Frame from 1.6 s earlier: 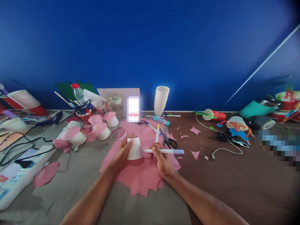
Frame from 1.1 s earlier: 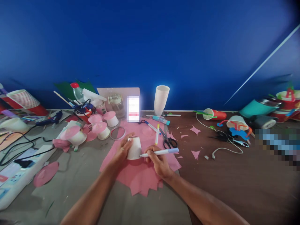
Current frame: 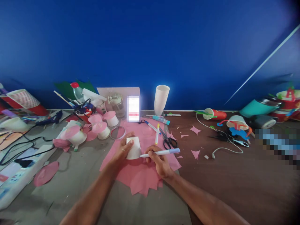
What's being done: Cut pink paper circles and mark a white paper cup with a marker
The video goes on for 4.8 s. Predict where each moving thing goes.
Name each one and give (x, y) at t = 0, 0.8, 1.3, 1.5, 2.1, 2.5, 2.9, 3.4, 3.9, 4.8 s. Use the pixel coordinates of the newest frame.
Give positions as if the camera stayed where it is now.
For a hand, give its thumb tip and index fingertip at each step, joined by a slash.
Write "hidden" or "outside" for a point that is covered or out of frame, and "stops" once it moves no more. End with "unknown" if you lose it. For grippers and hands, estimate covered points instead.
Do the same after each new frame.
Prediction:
right hand: (146, 149)/(146, 156) (145, 148)/(145, 155) (146, 150)/(145, 157) (147, 148)/(146, 153) (150, 147)/(146, 148) (146, 151)/(144, 156) (143, 154)/(143, 159) (145, 150)/(145, 155) (149, 147)/(147, 151) (146, 150)/(145, 155)

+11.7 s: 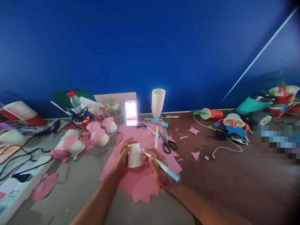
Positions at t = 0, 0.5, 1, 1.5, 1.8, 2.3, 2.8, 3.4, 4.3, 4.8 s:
right hand: (150, 156)/(142, 154) (146, 158)/(142, 156) (145, 158)/(141, 157) (144, 159)/(141, 159) (146, 158)/(143, 158) (146, 158)/(143, 156) (146, 158)/(141, 156) (144, 160)/(140, 158) (146, 158)/(143, 157) (146, 156)/(143, 155)

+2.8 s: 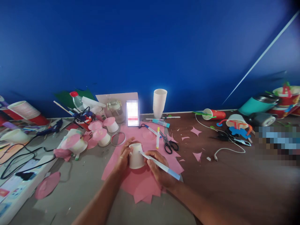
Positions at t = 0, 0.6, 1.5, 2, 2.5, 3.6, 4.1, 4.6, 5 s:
white marker with blue end: (159, 165) (159, 167) (160, 164) (160, 163) (160, 163) (159, 169) (158, 170) stops
right hand: (147, 158)/(143, 156) (146, 160)/(142, 158) (148, 158)/(144, 157) (147, 156)/(144, 155) (148, 156)/(144, 156) (146, 163)/(142, 160) (145, 165)/(141, 160) stops

